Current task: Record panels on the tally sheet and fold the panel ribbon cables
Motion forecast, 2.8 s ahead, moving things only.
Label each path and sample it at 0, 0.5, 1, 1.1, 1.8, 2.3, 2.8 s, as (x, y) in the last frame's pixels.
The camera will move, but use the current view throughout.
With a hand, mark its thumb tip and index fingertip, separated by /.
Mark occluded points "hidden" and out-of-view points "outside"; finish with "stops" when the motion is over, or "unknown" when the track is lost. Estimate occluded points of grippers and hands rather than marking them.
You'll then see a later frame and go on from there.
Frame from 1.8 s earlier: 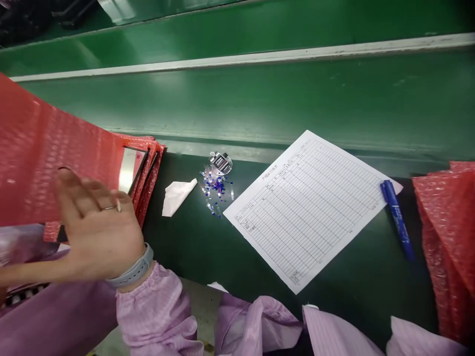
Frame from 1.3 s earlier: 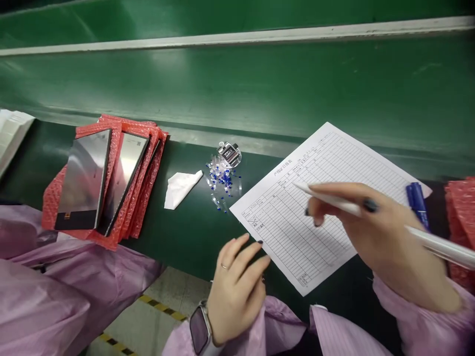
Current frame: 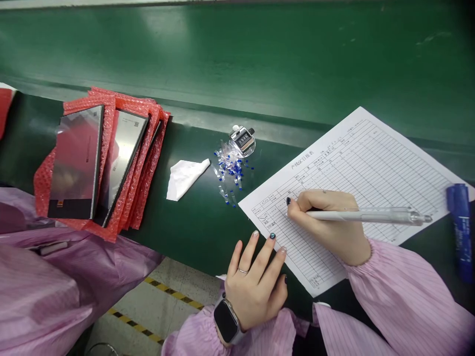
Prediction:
white pen: (364, 216) (430, 269) (453, 326) (454, 312) (429, 306) (425, 306) (431, 306)
right hand: (292, 201)/(314, 222) (326, 235)/(326, 234) (338, 273)/(368, 299) (336, 269)/(372, 297) (333, 265)/(373, 296) stops

